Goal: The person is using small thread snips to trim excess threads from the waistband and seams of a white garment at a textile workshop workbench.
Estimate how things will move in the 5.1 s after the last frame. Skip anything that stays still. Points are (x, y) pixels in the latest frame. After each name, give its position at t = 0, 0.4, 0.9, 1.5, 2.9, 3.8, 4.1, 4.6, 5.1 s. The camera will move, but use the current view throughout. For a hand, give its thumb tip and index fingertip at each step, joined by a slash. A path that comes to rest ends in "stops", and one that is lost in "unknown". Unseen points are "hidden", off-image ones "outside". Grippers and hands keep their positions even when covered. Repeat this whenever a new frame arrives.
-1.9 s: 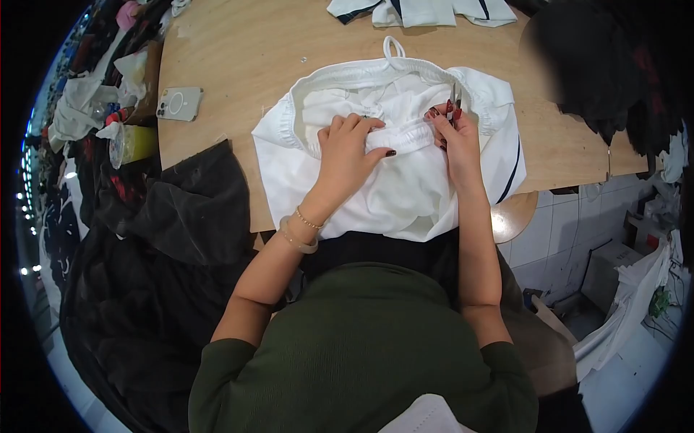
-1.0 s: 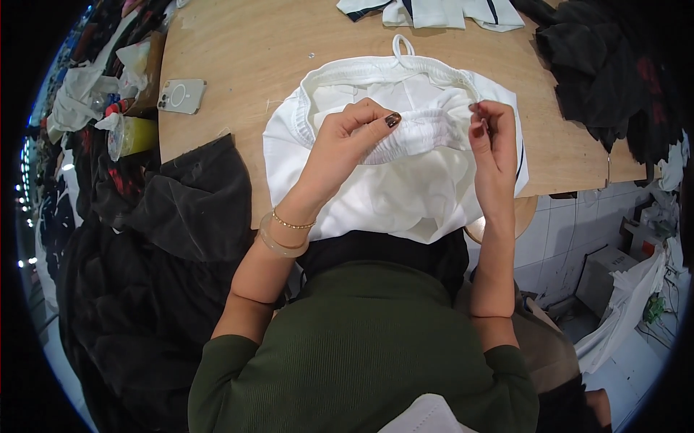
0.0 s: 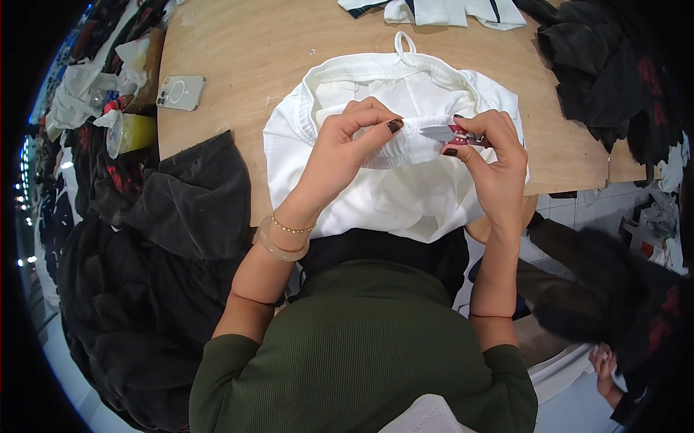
red-handled thread snips: (452, 135) (446, 137) (442, 136) (434, 98) (431, 111) (449, 126) (443, 124) (428, 116) (463, 109)
left hand: (394, 131)/(402, 132) (396, 132)/(403, 134) (393, 131)/(400, 133) (385, 115)/(393, 119) (390, 107)/(394, 119) (382, 115)/(390, 126) (386, 116)/(390, 129) stops
right hand: (447, 147)/(459, 127) (439, 149)/(453, 129) (438, 146)/(451, 130) (405, 102)/(406, 101) (422, 110)/(422, 107) (438, 138)/(463, 127) (431, 137)/(458, 125) (408, 118)/(406, 105) (428, 100)/(438, 96)

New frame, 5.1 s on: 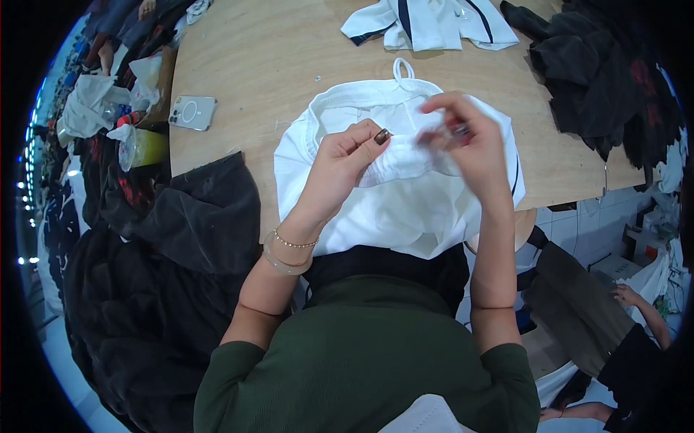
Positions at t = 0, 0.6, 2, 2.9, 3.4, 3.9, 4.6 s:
red-handled thread snips: (455, 131) (448, 141) (432, 141) (414, 175) (432, 170) (464, 148) (457, 141)
left hand: (385, 138)/(388, 157) (385, 133)/(395, 143) (389, 132)/(390, 153) (384, 138)/(394, 146) (386, 139)/(395, 150) stops
right hand: (423, 124)/(432, 120) (449, 146)/(456, 133) (424, 157)/(440, 131) (408, 159)/(398, 143) (427, 154)/(422, 138) (455, 152)/(469, 143) (455, 148)/(462, 139)

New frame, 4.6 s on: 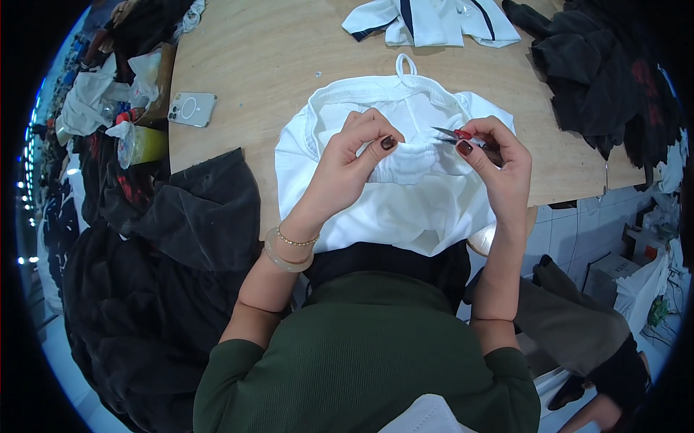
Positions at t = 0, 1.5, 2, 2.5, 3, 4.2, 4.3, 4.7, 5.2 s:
red-handled thread snips: (461, 137) (440, 139) (460, 127) (510, 153) (509, 126) (496, 112) (539, 107) (459, 126) (462, 136)
left hand: (395, 144)/(398, 150) (391, 131)/(385, 148) (386, 130)/(389, 145) (351, 136)/(345, 128) (285, 115)/(295, 116) (388, 159)/(390, 127) (390, 164)/(394, 125) (348, 112)/(344, 87) (325, 46)/(317, 29)
right hand: (459, 145)/(466, 136) (433, 152)/(452, 139) (446, 138)/(461, 128) (491, 137)/(497, 152) (496, 127)/(492, 123) (493, 109)/(493, 103) (526, 102)/(524, 101) (446, 134)/(434, 135) (452, 141)/(447, 123)

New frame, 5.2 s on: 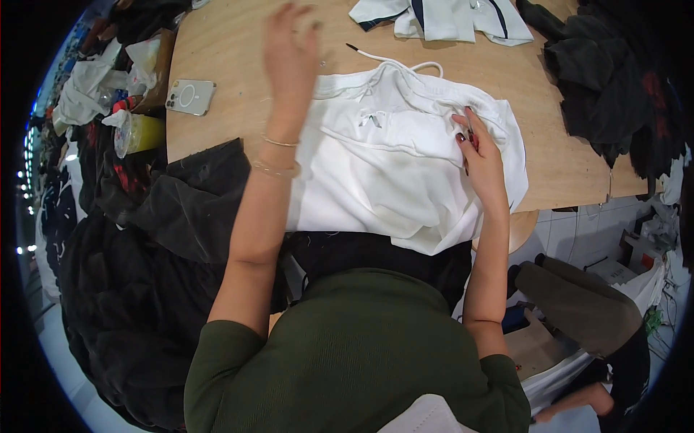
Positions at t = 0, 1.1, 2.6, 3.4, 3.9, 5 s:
white drawstring pants: (399, 160) (400, 159) (400, 160) (381, 153) (388, 154) (400, 161)
red-handled thread snips: (471, 135) (488, 106) hidden (490, 97) (531, 109) (536, 140)
left hand: (334, 35)/(327, 16) (369, 85)/(361, 80) (377, 112)/(374, 108) (444, 231)/(445, 222) (274, 90)/(269, 84) (394, 154)/(400, 148)
right hand: (460, 139)/(456, 121) (483, 116)/(474, 103) (388, 87)/(402, 86) (477, 69)/(474, 70) (515, 106)/(513, 113) (519, 137)/(517, 136)

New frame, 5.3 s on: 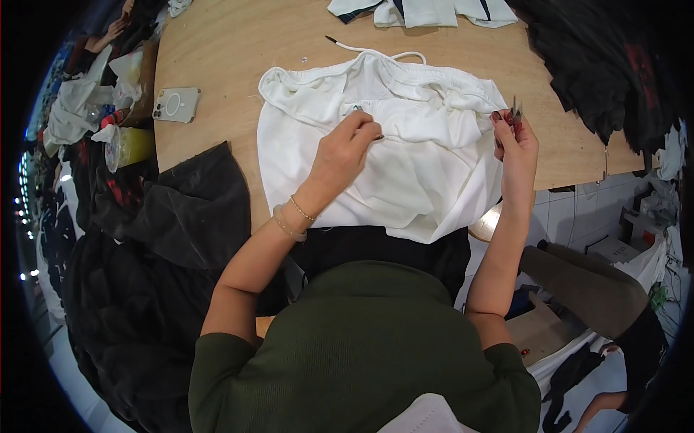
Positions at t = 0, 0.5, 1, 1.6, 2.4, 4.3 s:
red-handled thread snips: (515, 117) (467, 118) (426, 133) (401, 140) (396, 140) (394, 139)
left hand: (373, 137)/(376, 132) (378, 145)/(389, 145) (383, 145)/(391, 147) (380, 149)/(388, 150) (377, 146)/(385, 144) (379, 144)/(387, 141)
right hand: (497, 114)/(494, 114) (472, 119)/(453, 125) (432, 138)/(423, 148) (414, 139)/(411, 152) (409, 139)/(408, 151) (407, 138)/(405, 149)

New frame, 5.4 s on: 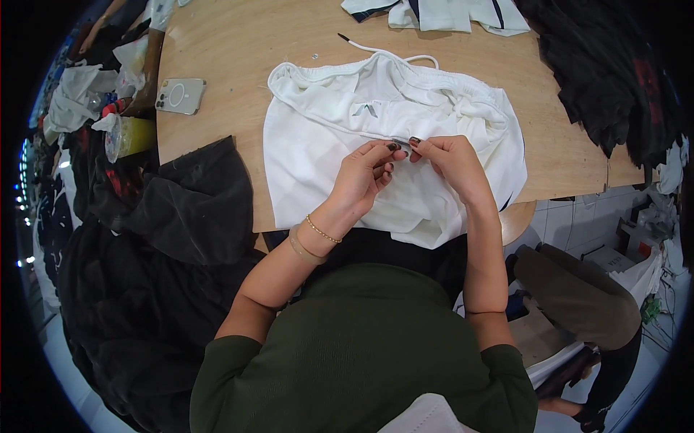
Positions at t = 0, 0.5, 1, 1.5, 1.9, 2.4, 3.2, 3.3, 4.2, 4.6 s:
white drawstring pants: (394, 152) (394, 152) (394, 152) (385, 144) (386, 149) (433, 50) (401, 107) (408, 108) (384, 107) (413, 113)
red-handled thread snips: (404, 145) (410, 149) (563, 156) (481, 124) (481, 89) hidden (465, 112) (468, 116) (457, 112) (480, 132)
black garment: hidden hidden hidden hidden (160, 153) (160, 153) (160, 153) (161, 162) (119, 240) (147, 200)
left hand: (387, 147)/(395, 145) (397, 157)/(405, 156) (323, 88)/(332, 82) (463, 147)/(446, 105) (403, 106)/(396, 64) outside (284, 84)/(265, 64) (217, 67)/(197, 54) (93, 259)/(81, 256) (100, 205)/(96, 210)
right hand: (416, 142)/(413, 160) (422, 144)/(421, 162) (555, 147)/(546, 145) (463, 124)/(452, 118) (460, 90)/(446, 53) unknown

